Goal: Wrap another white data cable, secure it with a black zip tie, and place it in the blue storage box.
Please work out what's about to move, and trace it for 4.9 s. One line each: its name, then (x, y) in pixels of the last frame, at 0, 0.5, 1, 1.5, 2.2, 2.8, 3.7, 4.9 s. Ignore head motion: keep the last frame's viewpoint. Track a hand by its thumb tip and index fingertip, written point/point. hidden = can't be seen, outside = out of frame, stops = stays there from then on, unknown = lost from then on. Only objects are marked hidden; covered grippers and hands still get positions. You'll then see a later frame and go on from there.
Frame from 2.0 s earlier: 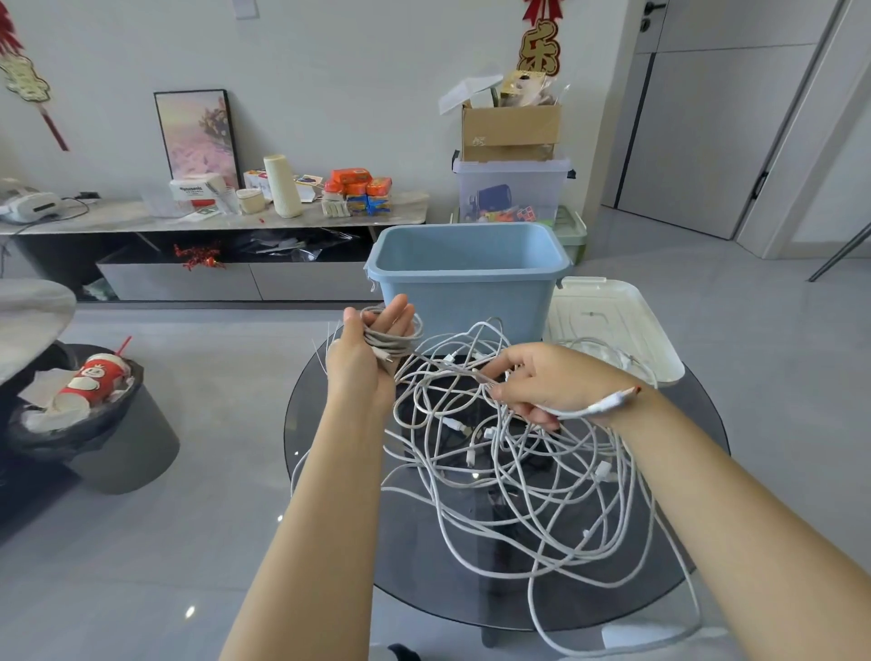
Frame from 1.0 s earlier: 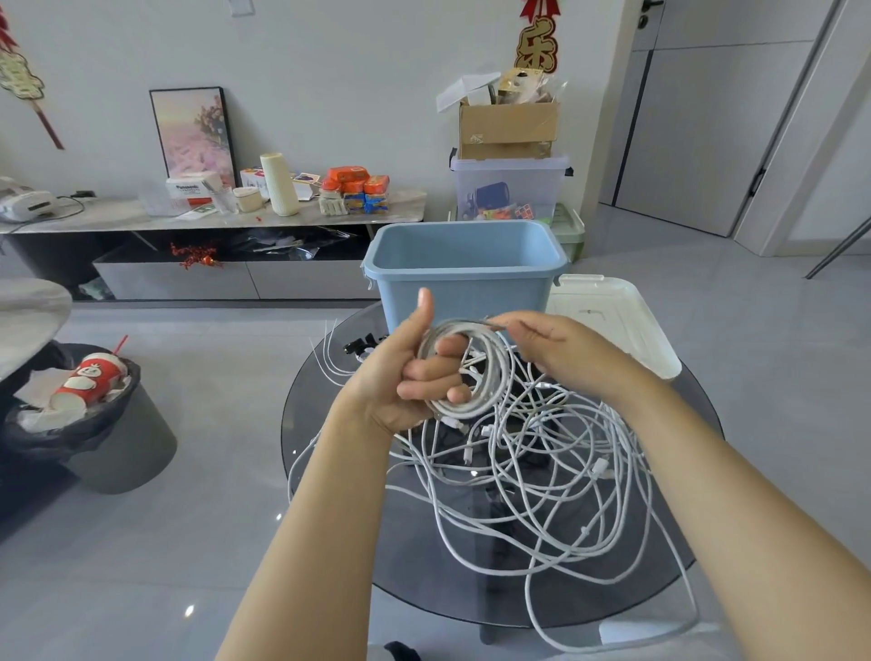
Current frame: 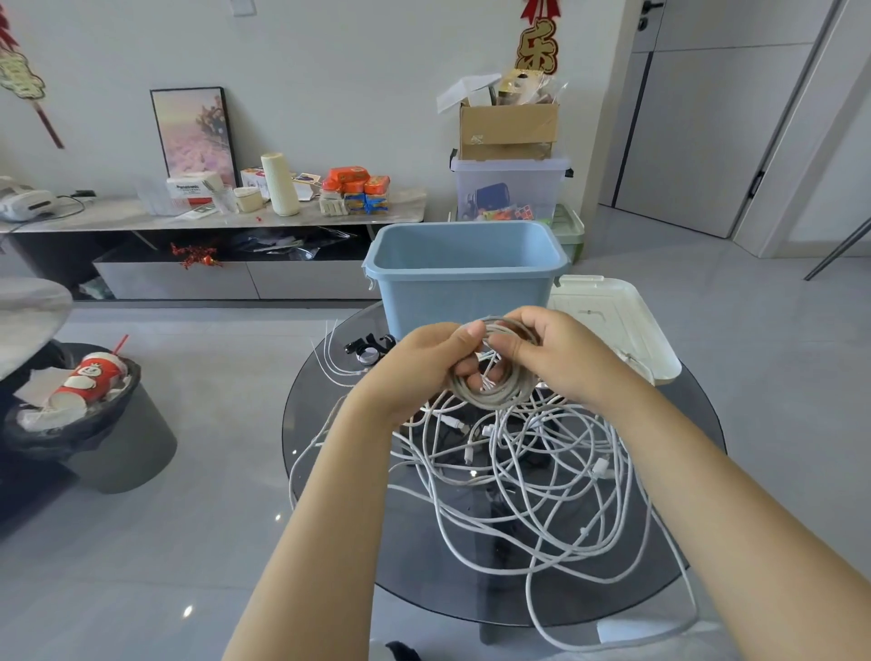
white data cable: (493, 365) (487, 344) (482, 373) (414, 380) (325, 356) (329, 350) (435, 374) (488, 399)
black cable tie: hidden hidden hidden hidden (361, 346) (367, 353) (464, 327) (492, 364)
left hand: (482, 323)/(483, 357) (455, 303)/(480, 331) (466, 337)/(474, 363) (393, 343)/(399, 362) (303, 334)/(303, 345) (303, 328)/(305, 339) (420, 336)/(414, 360) (484, 374)/(495, 372)
right hand: (480, 338)/(485, 337) (496, 294)/(487, 315) (474, 323)/(478, 341) (410, 333)/(401, 353) (377, 358)/(364, 362) (381, 362)/(374, 363) (463, 296)/(461, 302) (478, 343)/(480, 350)

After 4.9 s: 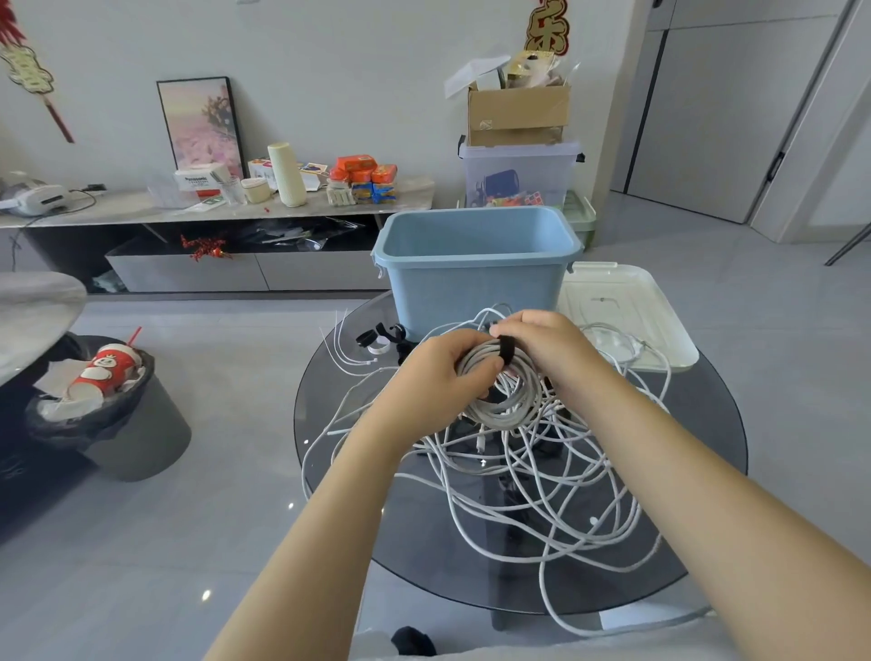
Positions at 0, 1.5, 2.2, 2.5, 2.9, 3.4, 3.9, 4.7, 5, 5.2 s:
white data cable: (501, 386) (467, 347) (468, 366) (471, 367) (468, 373) (469, 380) (482, 379) (485, 379) (481, 365) (482, 354)
black cable tie: (505, 350) (457, 320) (460, 330) (466, 337) (466, 349) (472, 356) (475, 329) (484, 304) (485, 333) (484, 325)
left hand: (496, 360)/(508, 358) (439, 317)/(457, 305) (447, 327)/(468, 322) (452, 325)/(475, 326) (451, 336)/(469, 346) (454, 342)/(468, 347) (475, 338)/(489, 326) (481, 334)/(486, 331) (483, 336)/(470, 293) (482, 333)/(470, 289)
right hand: (490, 330)/(492, 336) (473, 322)/(467, 304) (475, 342)/(461, 326) (479, 331)/(468, 319) (477, 351)/(464, 337) (476, 364)/(462, 343) (472, 340)/(476, 338) (477, 315)/(480, 320) (479, 317)/(493, 298) (480, 310)/(482, 300)

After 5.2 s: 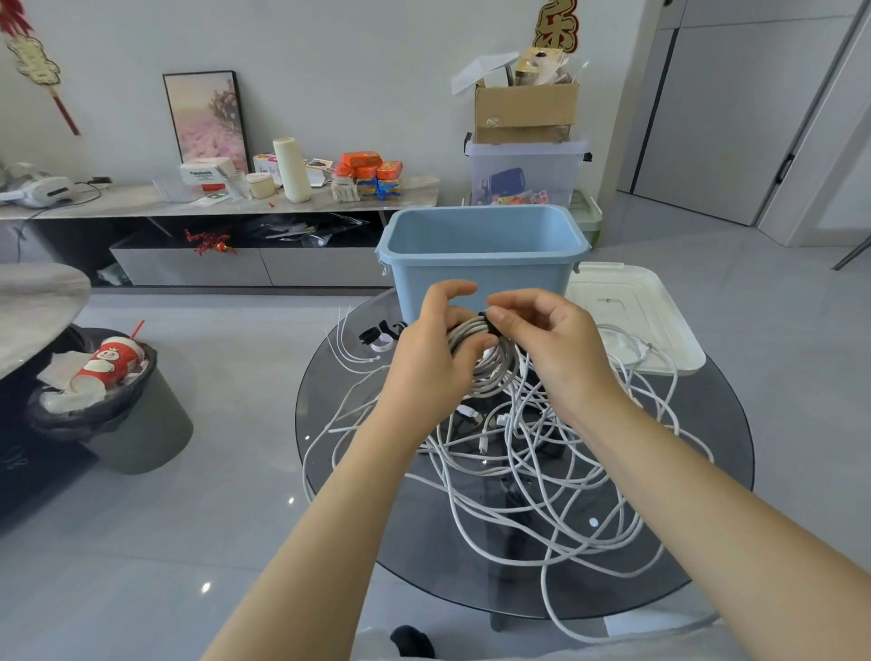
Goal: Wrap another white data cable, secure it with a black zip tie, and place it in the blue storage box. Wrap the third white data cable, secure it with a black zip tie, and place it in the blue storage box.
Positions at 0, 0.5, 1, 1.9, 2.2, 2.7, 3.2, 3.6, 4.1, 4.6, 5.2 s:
white data cable: (487, 354) (472, 325) (474, 342) (471, 334) (485, 246) (466, 242) hidden hidden hidden hidden hidden
black cable tie: (490, 324) (490, 321) (486, 332) (463, 302) (477, 216) (456, 237) hidden hidden hidden hidden hidden
white data cable: hidden hidden hidden hidden hidden hidden hidden hidden (504, 364) (502, 258) (527, 289)
left hand: (488, 333)/(477, 287) (477, 327)/(478, 306) (488, 341)/(484, 335) (452, 315)/(467, 304) (467, 219)/(476, 212) (450, 222)/(449, 215) (463, 244)/(472, 237) (479, 350)/(489, 338) (481, 353)/(491, 349) (455, 314)/(437, 287) (436, 324)/(431, 344)
right hand: (486, 309)/(488, 300) (488, 319)/(486, 306) (486, 326)/(487, 319) (484, 316)/(487, 303) (498, 229)/(501, 215) (474, 234)/(474, 222) (503, 252)/(488, 241) (512, 360)/(497, 343) (508, 359)/(510, 361) (572, 288)/(558, 283) (607, 277)/(599, 292)

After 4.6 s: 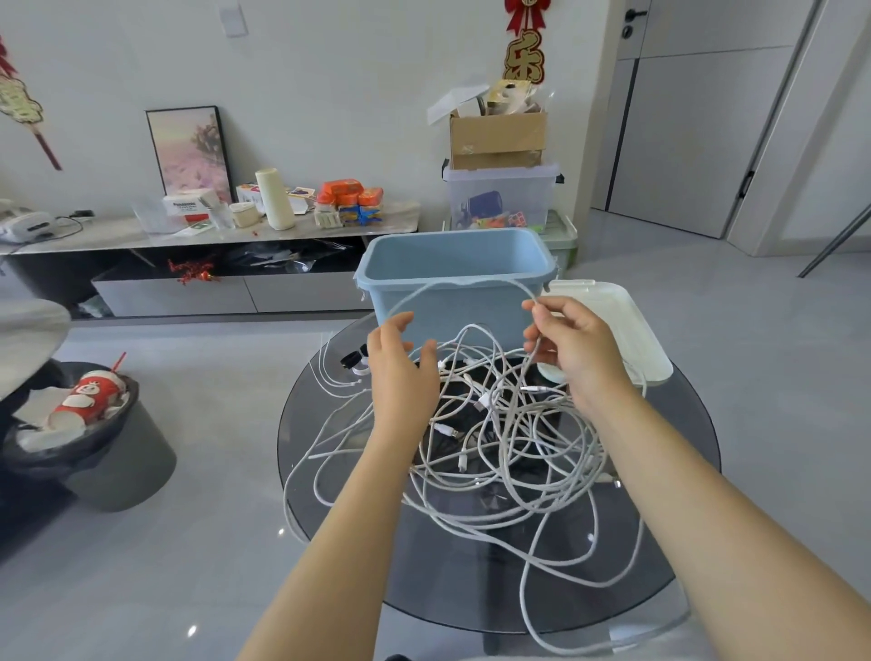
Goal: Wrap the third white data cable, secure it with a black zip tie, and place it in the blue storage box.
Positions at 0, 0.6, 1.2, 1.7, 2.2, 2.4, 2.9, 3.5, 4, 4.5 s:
white data cable: (470, 282) (496, 311) (410, 322) (448, 218) (440, 319) (463, 341) (487, 359) (474, 355) (401, 374) (460, 374)
left hand: (428, 337)/(410, 311) (411, 346)/(407, 366) (323, 329)/(339, 341) (391, 320)/(366, 295) (426, 368)/(392, 357) (431, 369)/(406, 363) (464, 365)/(473, 353) (434, 342)/(448, 358) (359, 333)/(373, 319) (446, 371)/(470, 370)
right hand: (536, 308)/(523, 304) (568, 297)/(561, 311) (490, 374)/(482, 383) (487, 254)/(472, 250) (483, 384)/(487, 365) (485, 402)/(512, 375) (531, 362)/(544, 373) (495, 363)/(493, 387) (457, 373)/(454, 403) (471, 350)/(470, 356)

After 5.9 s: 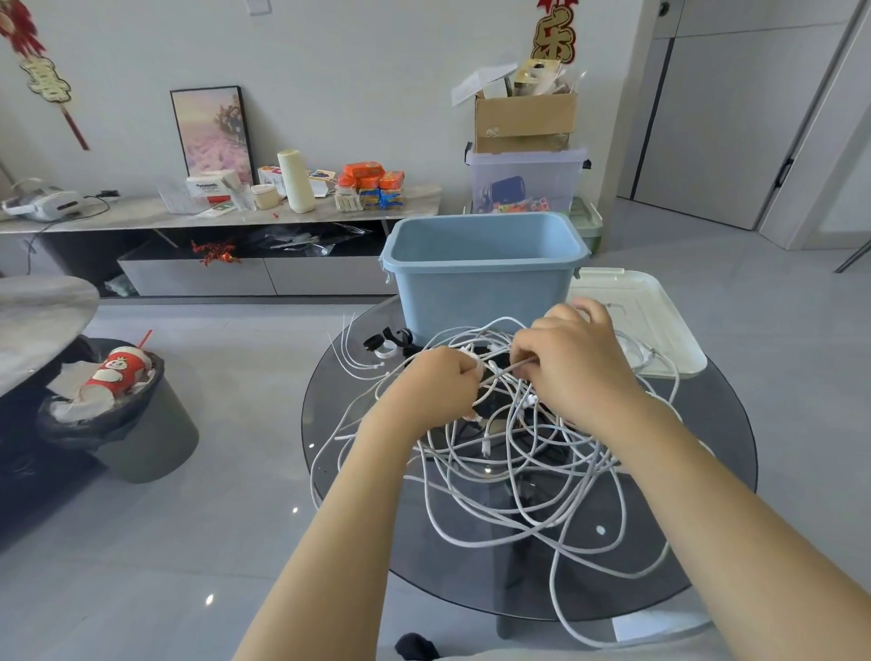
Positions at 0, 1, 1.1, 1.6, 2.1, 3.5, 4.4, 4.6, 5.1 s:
white data cable: (495, 368) (427, 343) (431, 346) (499, 379) (456, 353) (467, 355) (486, 367) (487, 366) (488, 376)
left hand: (465, 367)/(460, 392) (400, 303)/(413, 301) (410, 304)/(425, 308) (488, 371)/(485, 396) (445, 303)/(456, 312) (439, 315)/(451, 328) (483, 355)/(462, 376) (474, 357)/(455, 380) (474, 325)/(478, 357)
right hand: (513, 357)/(508, 360) (475, 405)/(479, 427) (476, 422)/(483, 430) (506, 366)/(530, 363) (503, 356)/(479, 364) (501, 356)/(523, 397) (493, 372)/(513, 368) (508, 362)/(525, 356) (518, 337)/(543, 365)

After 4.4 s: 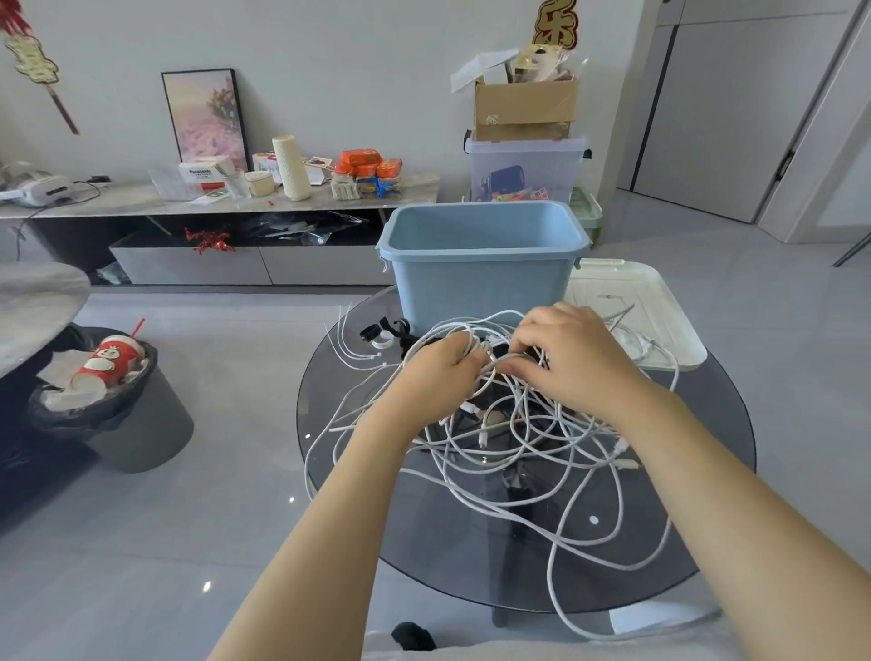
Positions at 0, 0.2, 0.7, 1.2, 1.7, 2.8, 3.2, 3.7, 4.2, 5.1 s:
white data cable: (485, 357) (486, 357) (486, 366) (401, 318) (407, 342) (499, 369) (501, 371) (504, 361) (504, 359) (429, 346)
left hand: (482, 346)/(460, 367) (473, 347)/(453, 370) (473, 315)/(477, 347) (370, 293)/(400, 281) (381, 310)/(405, 302) (483, 321)/(497, 354) (490, 333)/(487, 354) (482, 320)/(489, 340) (476, 315)/(495, 344) (393, 324)/(411, 334)
right hand: (492, 362)/(512, 358) (508, 352)/(524, 347) (518, 326)/(543, 356) (520, 346)/(547, 400) (509, 358)/(535, 398) (517, 303)/(484, 319) (515, 309)/(477, 334) (513, 313)/(495, 333) (524, 302)/(512, 315) (524, 372)/(537, 387)

